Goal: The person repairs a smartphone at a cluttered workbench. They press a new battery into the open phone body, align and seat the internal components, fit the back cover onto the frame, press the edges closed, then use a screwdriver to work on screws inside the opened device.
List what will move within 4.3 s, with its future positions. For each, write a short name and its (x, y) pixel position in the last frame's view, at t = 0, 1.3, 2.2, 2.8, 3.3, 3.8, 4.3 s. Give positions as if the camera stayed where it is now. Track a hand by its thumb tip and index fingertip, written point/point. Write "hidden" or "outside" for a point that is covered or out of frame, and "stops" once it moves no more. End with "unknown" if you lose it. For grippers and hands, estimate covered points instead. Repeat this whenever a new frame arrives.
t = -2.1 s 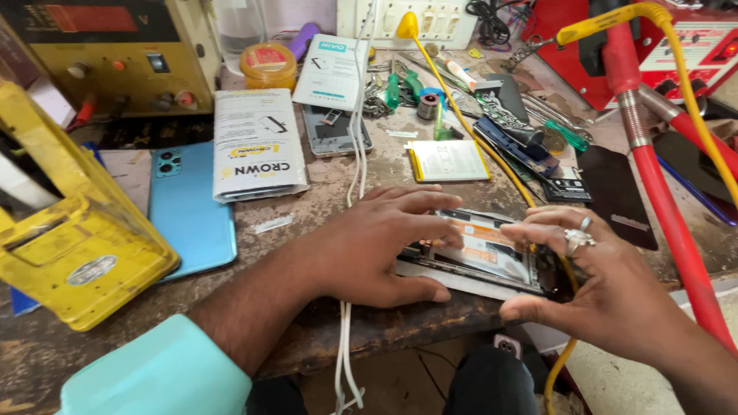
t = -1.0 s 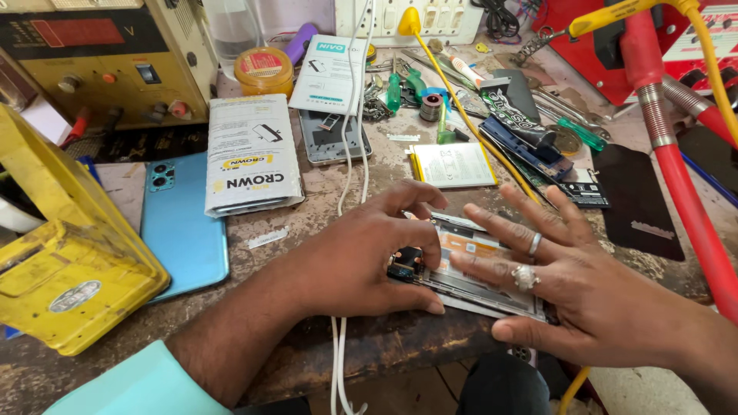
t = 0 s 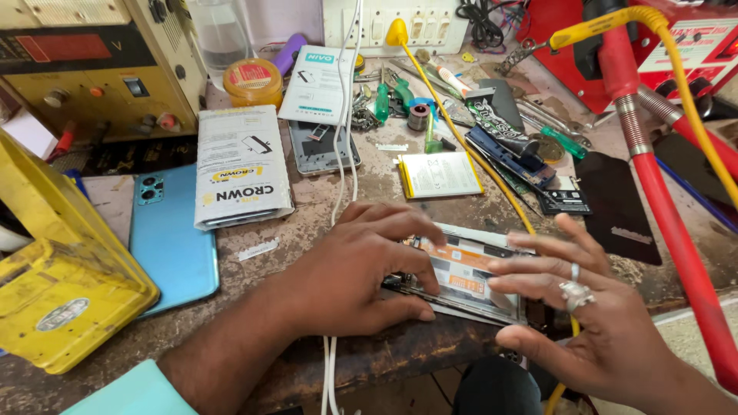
white phone battery with yellow edges: (439, 175) (441, 191) (514, 217) (517, 215) (522, 214) (517, 218) (524, 223)
open smartphone body: (454, 274) (466, 289) (451, 280) (457, 283) (459, 285) (464, 290) (458, 287)
left hand: (424, 322)/(426, 295) (436, 284)/(438, 263) (412, 291)/(437, 246) (416, 302)/(444, 251) (422, 302)/(421, 264) (429, 305)/(428, 263) (420, 312)/(439, 247)
right hand: (499, 342)/(496, 290) (450, 225)/(450, 182) (511, 256)/(543, 232) (512, 237)/(513, 237) (496, 231)/(503, 203) (513, 209)/(506, 200) (534, 266)/(541, 217)

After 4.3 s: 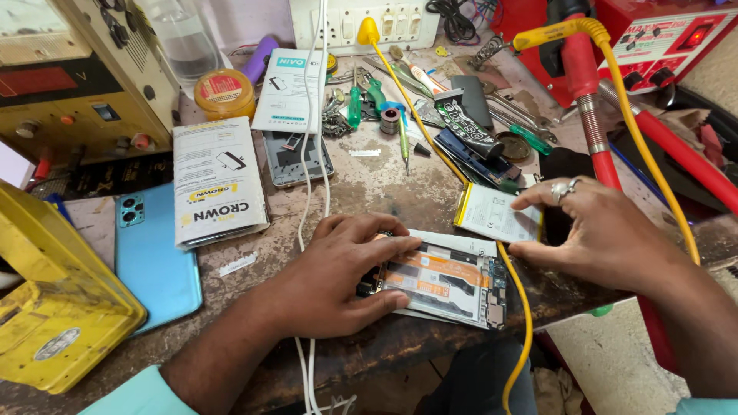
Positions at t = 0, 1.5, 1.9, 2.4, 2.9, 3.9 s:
white phone battery with yellow edges: (499, 214) (462, 280) (454, 276) (449, 276) (450, 275) (443, 281)
left hand: (400, 306)/(418, 242) (404, 315)/(413, 229) (404, 315)/(413, 229) (401, 319)/(412, 228) (402, 320)/(409, 231) (399, 323)/(405, 233)
right hand: (511, 254)/(517, 206) (487, 324)/(481, 274) (480, 323)/(476, 272) (478, 328)/(472, 278) (478, 332)/(473, 285) (495, 305)/(486, 263)

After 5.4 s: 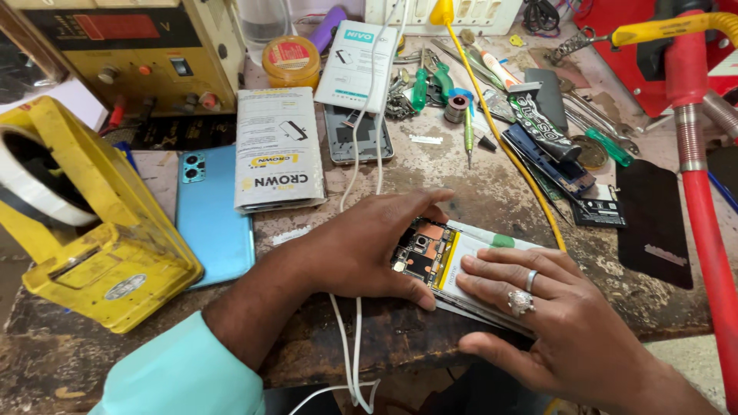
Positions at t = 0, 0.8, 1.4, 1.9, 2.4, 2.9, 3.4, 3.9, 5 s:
left hand: (427, 311)/(451, 187) (428, 309)/(437, 230) (426, 307)/(433, 237) (425, 308)/(432, 237) (425, 308)/(435, 234) (426, 307)/(436, 234) (428, 308)/(433, 233) (426, 316)/(446, 239) (444, 297)/(457, 229)
right hand: (465, 343)/(463, 279) (472, 266)/(454, 249) (479, 280)/(439, 273) (478, 273)/(443, 269) (484, 268)/(449, 262) (473, 246)/(457, 231) (474, 253)/(449, 241) (510, 227)/(490, 201) (492, 317)/(530, 224)

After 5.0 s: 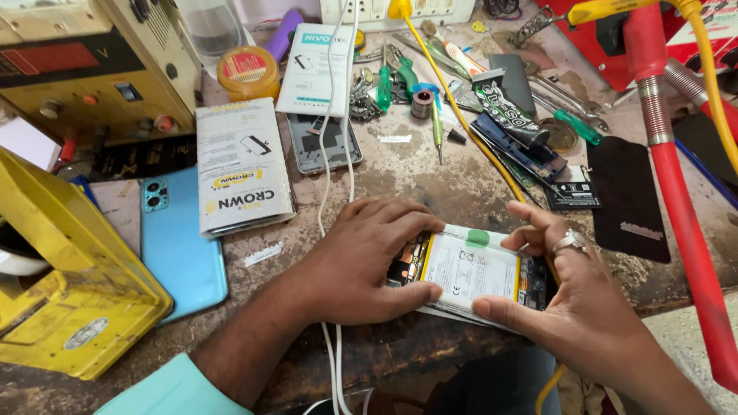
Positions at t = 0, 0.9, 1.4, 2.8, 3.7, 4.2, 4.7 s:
flat white backing card: (465, 274) (459, 266) (452, 265) stops
left hand: (432, 296)/(439, 225) (457, 330)/(456, 291) (457, 331)/(454, 311) (455, 331)/(458, 317) (458, 332)/(466, 316) (454, 331)/(451, 318) (457, 327)/(459, 313)
right hand: (483, 309)/(512, 211) (502, 335)/(507, 307) (495, 337)/(499, 303) (509, 338)/(507, 314) (490, 342)/(495, 321) (494, 342)/(521, 326) (487, 337)/(486, 318)

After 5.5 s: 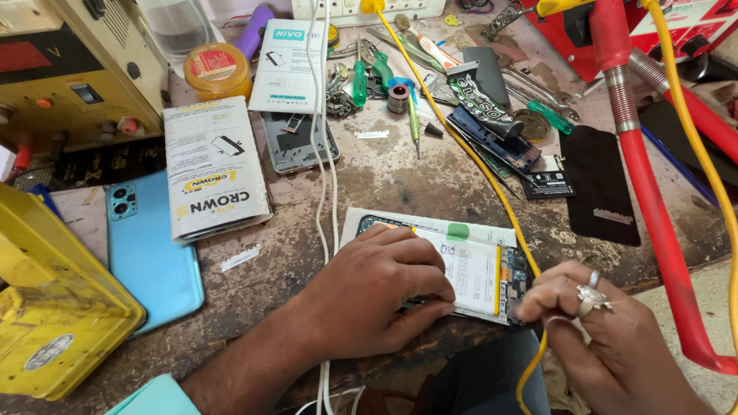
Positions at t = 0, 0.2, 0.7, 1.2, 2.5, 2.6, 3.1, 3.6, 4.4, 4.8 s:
flat white backing card: (435, 259) (435, 259) (435, 259) (435, 259) (446, 269) stops
left hand: (442, 314)/(442, 304) (439, 315)/(440, 303) (443, 317)/(442, 301) (443, 315)/(441, 303) (438, 292)/(429, 199) (433, 290)/(427, 200) (424, 289)/(429, 194) (425, 289)/(431, 217) (429, 316)/(438, 240) (430, 319)/(434, 246)
right hand: (552, 325)/(531, 315) (493, 332)/(509, 292) (476, 325)/(473, 305) (514, 321)/(513, 291) (473, 287)/(489, 226) (465, 289)/(488, 226) (482, 294)/(484, 224) (482, 345)/(480, 222) (478, 341)/(470, 250) (479, 338)/(461, 254)

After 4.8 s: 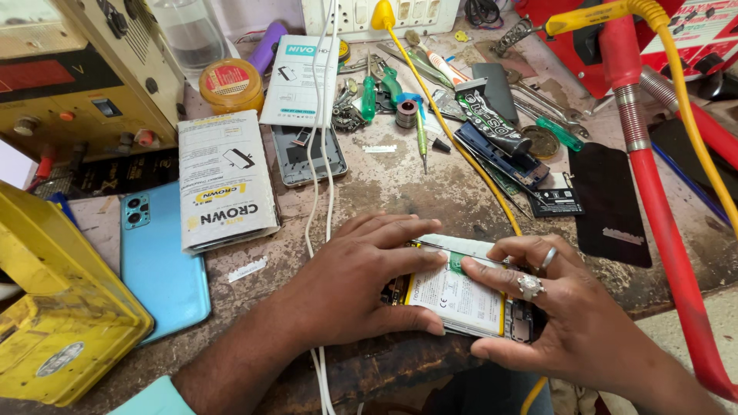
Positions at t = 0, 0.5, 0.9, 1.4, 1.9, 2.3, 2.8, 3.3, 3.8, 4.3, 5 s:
white phone battery with yellow edges: (457, 290) (457, 294) (455, 290) (456, 290) (457, 289) (455, 290) (457, 289) (457, 278) (449, 269) (444, 273) (440, 273)
open smartphone body: (453, 290) (454, 294) (452, 290) (451, 290) (452, 289) (451, 290) (451, 289) (452, 279) (443, 270) (433, 274) (433, 274)
flat white backing card: (451, 285) (451, 285) (451, 285) (451, 285) (451, 285) (451, 285) (451, 285) (450, 282) (440, 278) (432, 279) (429, 278)
left hand: (435, 334)/(440, 259) (440, 336)/(442, 251) (436, 335)/(431, 228) (438, 333)/(437, 250) (440, 332)/(434, 256) (437, 333)/(431, 259) (429, 326)/(426, 257) (426, 327)/(420, 228) (411, 322)/(409, 209) (396, 330)/(395, 215) (416, 374)/(383, 255)
right hand: (485, 354)/(467, 268) (483, 356)/(470, 271) (480, 354)/(468, 271) (478, 355)/(496, 232) (480, 350)/(486, 272) (480, 354)/(480, 266) (492, 352)/(491, 270) (491, 336)/(482, 246) (491, 327)/(490, 202) (492, 337)/(488, 226) (499, 338)/(513, 245)

